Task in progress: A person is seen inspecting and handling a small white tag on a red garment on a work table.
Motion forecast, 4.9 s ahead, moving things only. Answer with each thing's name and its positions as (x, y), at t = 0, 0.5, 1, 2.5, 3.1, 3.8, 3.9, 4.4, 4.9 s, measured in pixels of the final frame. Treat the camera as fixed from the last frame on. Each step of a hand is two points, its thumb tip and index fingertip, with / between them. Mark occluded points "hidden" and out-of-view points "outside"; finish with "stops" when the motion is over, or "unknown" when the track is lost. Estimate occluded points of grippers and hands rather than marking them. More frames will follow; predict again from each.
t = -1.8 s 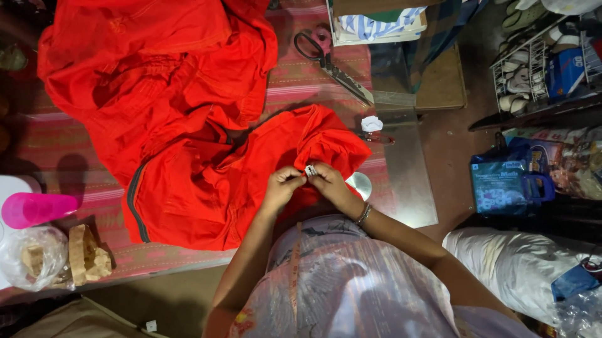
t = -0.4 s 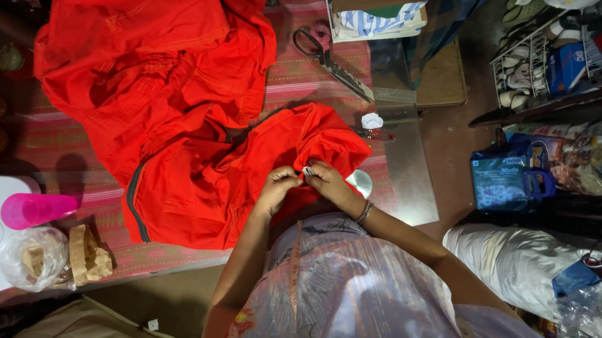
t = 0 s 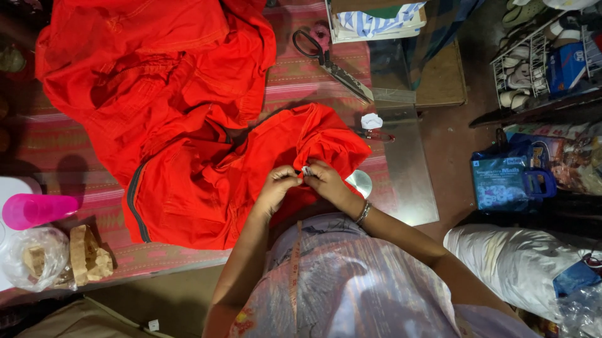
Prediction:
left hand: (304, 180)/(298, 179) (294, 175)/(286, 171) (289, 169)/(291, 168) (289, 175)/(291, 170) (291, 172)/(287, 170) (288, 176)/(291, 172) (288, 176)/(291, 173) (287, 177)/(290, 173) (292, 168)/(283, 170)
right hand: (303, 179)/(305, 176) (303, 169)/(306, 168) (297, 172)/(301, 170) (292, 177)/(295, 172) (297, 166)/(300, 165) (292, 176)/(297, 173) (291, 176)/(296, 174) (290, 177)/(294, 173) (297, 167)/(301, 168)

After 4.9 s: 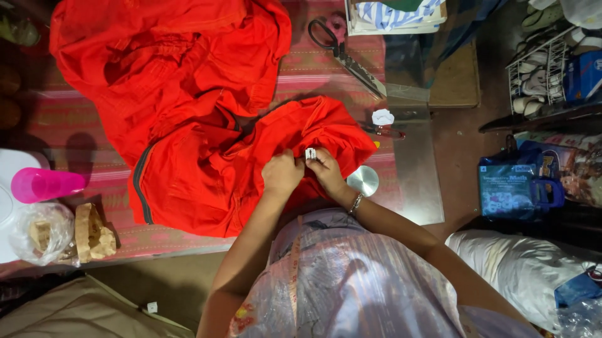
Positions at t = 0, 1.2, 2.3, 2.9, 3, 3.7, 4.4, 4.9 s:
small white tag-like blade: (310, 154) (299, 162) (298, 163) (316, 160) (317, 165) (328, 181) (331, 165) (330, 187)
left hand: (299, 160)/(290, 161) (292, 166)/(294, 164) (292, 168)/(295, 165) (288, 171)/(294, 167) (291, 173)/(296, 170) (307, 190)/(302, 192) (305, 188)/(302, 189) (318, 192)/(312, 191)
right hand: (304, 160)/(308, 161) (297, 167)/(302, 167) (292, 171)/(295, 165) (310, 168)/(317, 173) (312, 172)/(320, 176) (326, 189)/(340, 190) (324, 174)/(328, 173) (332, 192)/(345, 200)

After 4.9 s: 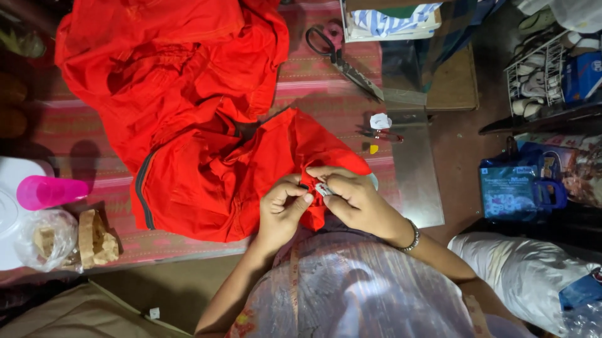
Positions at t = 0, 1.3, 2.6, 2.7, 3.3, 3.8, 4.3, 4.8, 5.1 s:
small white tag-like blade: (323, 190) (318, 192) (317, 193) (321, 191) (319, 167) (309, 160) (305, 179) (308, 186) (310, 182)
left hand: (312, 195)/(306, 195) (310, 200)/(302, 197) (312, 201)/(306, 196) (310, 201)/(305, 199) (314, 194)/(303, 191) (304, 187)/(301, 187) (299, 183)/(295, 184) (303, 192)/(300, 192) (299, 189)/(297, 189)
right hand: (325, 195)/(338, 203) (320, 195)/(330, 205) (319, 198)/(329, 203) (320, 199)/(332, 204) (310, 181)/(318, 182) (308, 165)/(315, 168) (305, 183)/(308, 185) (311, 189)/(317, 195) (312, 189)/(317, 192)

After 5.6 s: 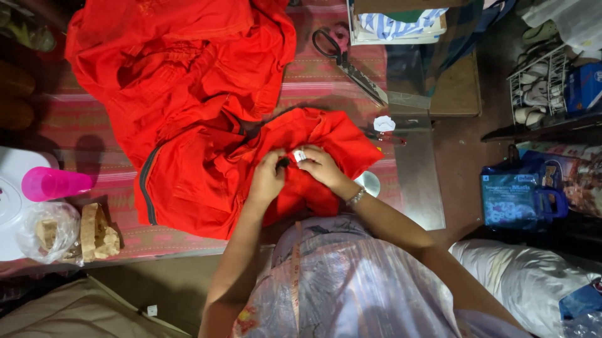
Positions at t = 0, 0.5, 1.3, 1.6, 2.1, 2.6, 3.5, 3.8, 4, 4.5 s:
small white tag-like blade: (299, 156) (312, 145) (293, 160) (292, 162) (290, 160) (290, 168) (304, 150) (307, 150) (305, 150) (301, 151)
left hand: (283, 166)/(285, 152) (294, 162)/(278, 159) (283, 165)/(285, 168) (284, 167)/(287, 169) (286, 170)/(289, 170) (286, 170)/(287, 170) (297, 161)/(283, 163) (292, 166)/(282, 165) (283, 165)/(288, 168) (286, 163)/(281, 165)
right hand: (295, 161)/(296, 160) (304, 150)/(302, 145) (290, 167)/(294, 163) (289, 169)/(293, 165) (287, 167)/(292, 165) (285, 174)/(290, 170) (298, 154)/(300, 156) (301, 155)/(302, 154) (299, 155)/(300, 152) (296, 155)/(297, 155)

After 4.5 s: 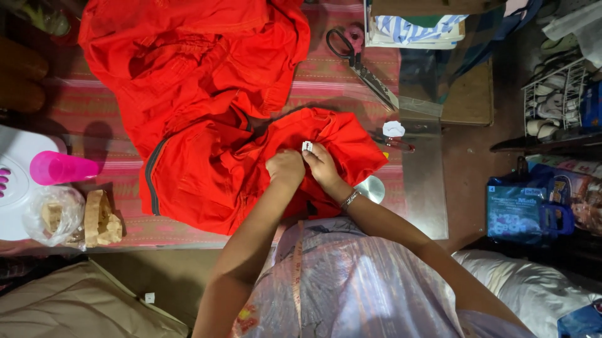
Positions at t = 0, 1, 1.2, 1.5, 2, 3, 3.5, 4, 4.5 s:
small white tag-like blade: (307, 146) (291, 161) (291, 163) (290, 160) (291, 159) (305, 143) (295, 156) (292, 158) (290, 159)
right hand: (301, 150)/(302, 150) (289, 165)/(292, 161) (288, 168)/(291, 165) (289, 166)/(292, 162) (289, 165)/(291, 158) (302, 147)/(302, 146) (293, 160)/(296, 156) (290, 161)/(292, 156) (289, 163)/(293, 159)

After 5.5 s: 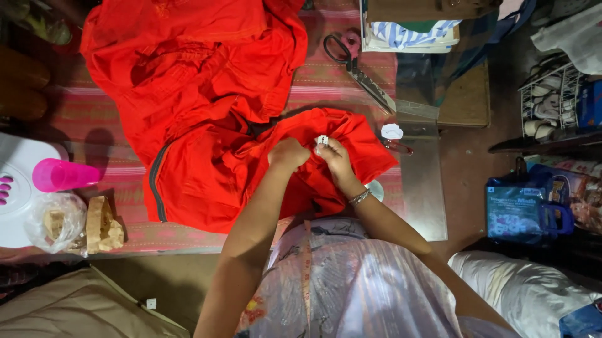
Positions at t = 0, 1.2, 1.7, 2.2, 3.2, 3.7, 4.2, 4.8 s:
small white tag-like blade: (322, 141) (297, 155) (300, 153) (294, 206) (295, 166) (292, 168) (292, 169) (285, 172)
left hand: (305, 155)/(297, 156) (297, 164)/(300, 165) (293, 165)/(296, 167) (291, 156)/(291, 161) (288, 170)/(291, 171) (287, 171)/(290, 173) (281, 175)/(283, 173) (279, 175)/(282, 173)
right hand: (316, 145)/(316, 143) (296, 158)/(298, 156) (297, 158)/(298, 153) (291, 208)/(298, 207) (296, 169)/(297, 167) (292, 171)/(293, 167) (290, 172)/(293, 169) (283, 174)/(285, 172)

